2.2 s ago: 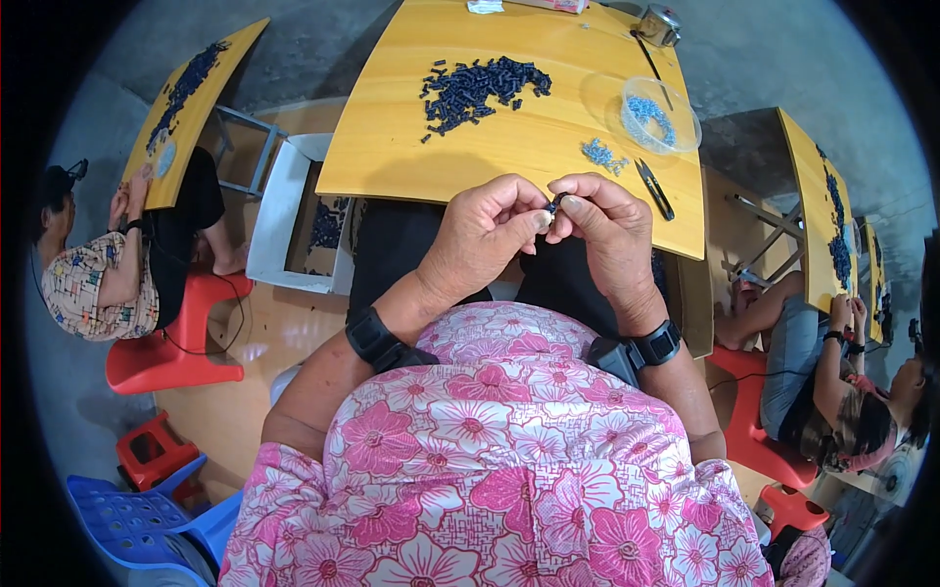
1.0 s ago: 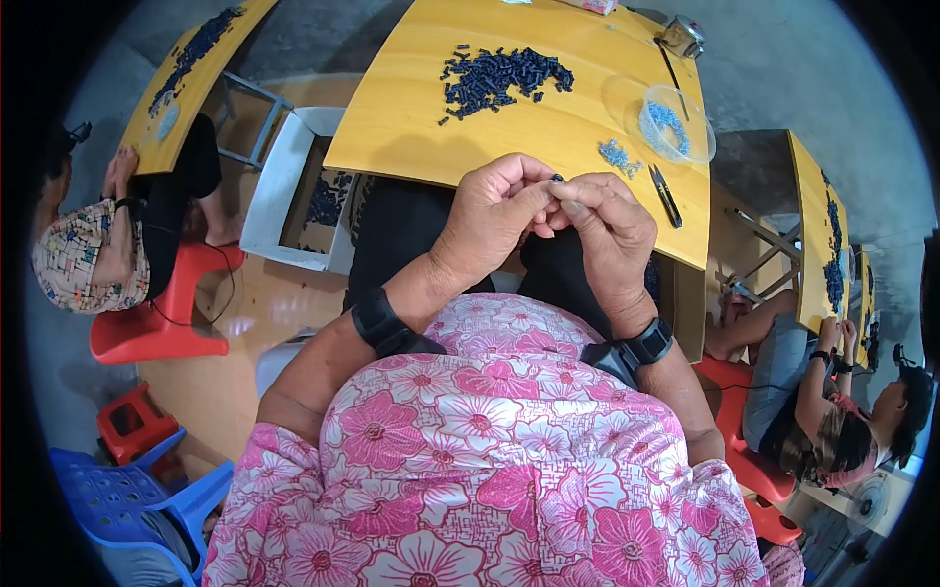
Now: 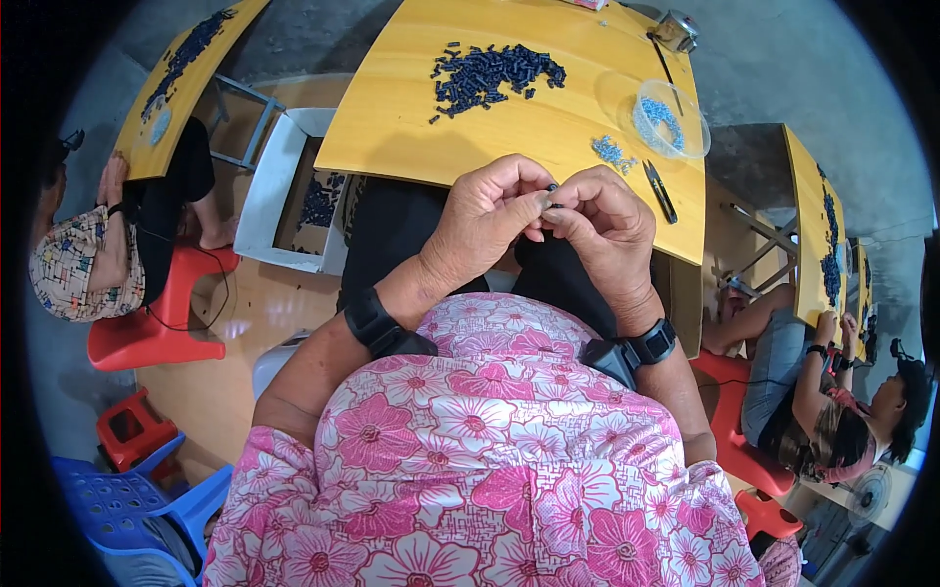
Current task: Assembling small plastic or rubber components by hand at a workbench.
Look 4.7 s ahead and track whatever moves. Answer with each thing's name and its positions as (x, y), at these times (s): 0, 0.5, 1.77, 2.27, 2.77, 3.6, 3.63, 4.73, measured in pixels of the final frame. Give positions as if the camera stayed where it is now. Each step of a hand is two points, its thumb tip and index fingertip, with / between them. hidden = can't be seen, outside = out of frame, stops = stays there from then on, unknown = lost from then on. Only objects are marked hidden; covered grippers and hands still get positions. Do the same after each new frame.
small dark blue plastic connector: (551, 189) (557, 189) (564, 194) (559, 197) (559, 198) (555, 210) stops
left hand: (548, 195)/(548, 193) (549, 197)/(552, 197) (551, 203)/(551, 201) (546, 206)/(549, 202) (543, 208)/(546, 205) (544, 216)/(548, 216) stops
right hand: (549, 214)/(554, 201) (563, 203)/(565, 188) (578, 196)/(577, 186) (573, 206)/(573, 186) (582, 205)/(571, 184) (563, 215)/(558, 194) (564, 214)/(558, 193) (565, 192)/(548, 192)

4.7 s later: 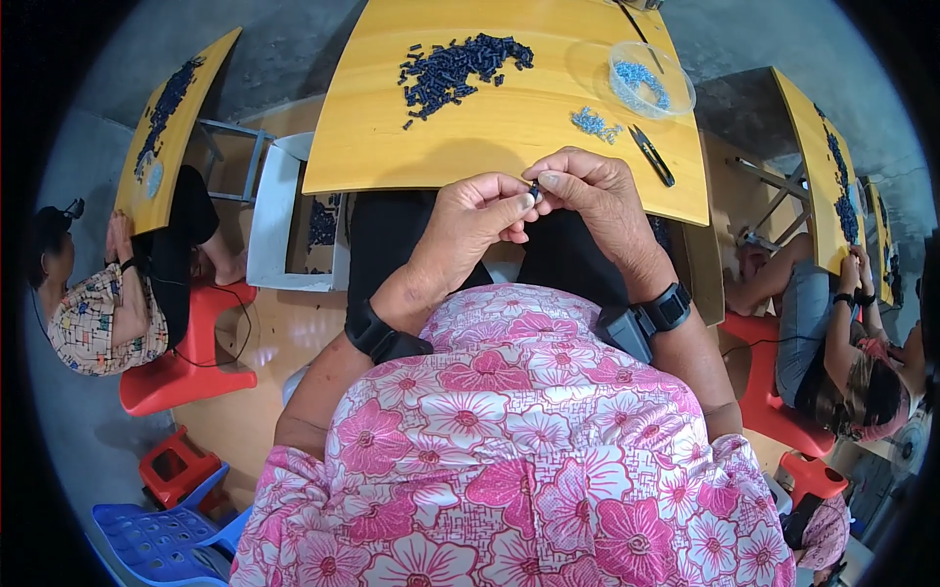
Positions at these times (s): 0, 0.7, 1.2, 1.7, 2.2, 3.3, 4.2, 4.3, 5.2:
small dark blue plastic connector: (535, 191) (539, 198) (538, 196) (535, 198) (530, 187) (528, 169) (515, 156) stops
left hand: (528, 199)/(537, 201) (532, 207)/(543, 207) (533, 206)/(541, 209) (531, 205)/(539, 209) (523, 197)/(525, 191) (543, 183)/(538, 149) (522, 162)/(521, 148) stops
right hand: (544, 173)/(529, 176) (544, 182)/(531, 185) (545, 186)/(533, 186) (546, 195)/(530, 188) (553, 173)/(532, 199) (533, 182)/(522, 169) (514, 161)/(511, 153) stops

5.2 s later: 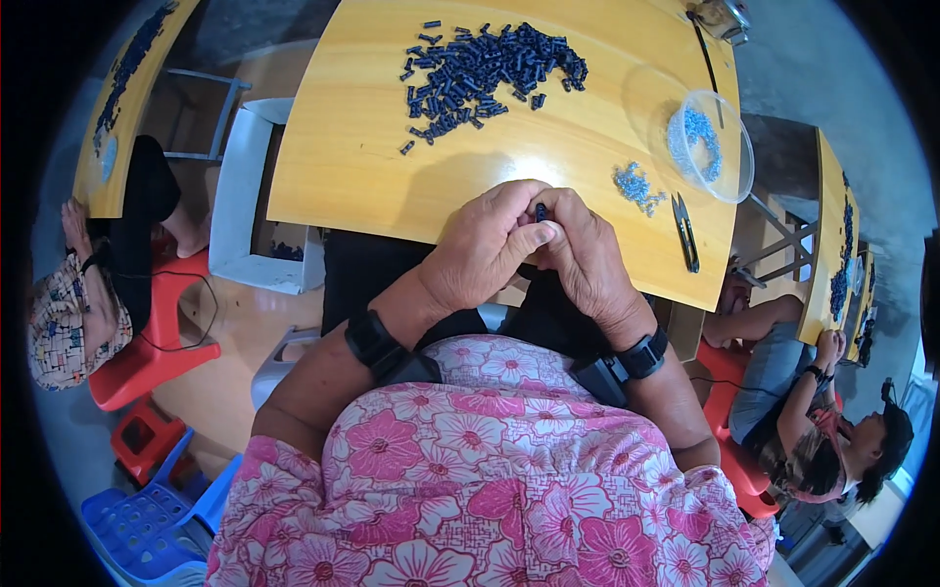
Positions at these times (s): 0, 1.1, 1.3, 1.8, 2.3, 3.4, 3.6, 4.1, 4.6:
left hand: (545, 228)/(550, 197) (543, 211)/(552, 170) (534, 212)/(547, 186) (542, 238)/(547, 240) (547, 255)/(550, 255) (551, 253)/(552, 253) stops
right hand: (542, 225)/(533, 205) (731, 307)/(738, 298) (720, 294)/(722, 285) (585, 176)/(579, 162) (521, 125)/(514, 116) (498, 122)/(460, 99) (502, 126)/(479, 101) (513, 118)/(483, 86) (512, 124)/(475, 94)

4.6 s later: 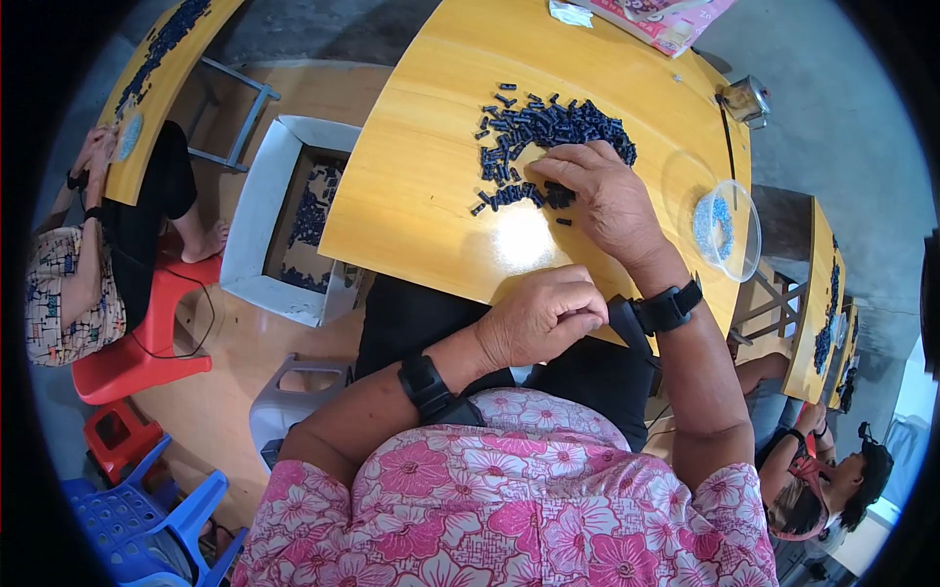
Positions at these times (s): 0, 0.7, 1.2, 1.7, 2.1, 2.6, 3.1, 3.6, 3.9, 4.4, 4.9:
small dark blue plastic tube: (564, 222) (564, 222) (564, 222) (560, 218) (558, 214) (557, 213) (556, 210) (563, 202) hidden hidden hidden
right hand: (566, 198)/(539, 164) (560, 188)/(534, 156) (601, 186)/(594, 171) (582, 227)/(577, 215) (574, 222)/(571, 207) (575, 223)/(570, 208) (575, 217)/(571, 203) (564, 197)/(537, 172) (564, 192)/(531, 168) (584, 205)/(556, 178) (584, 219)/(575, 197)

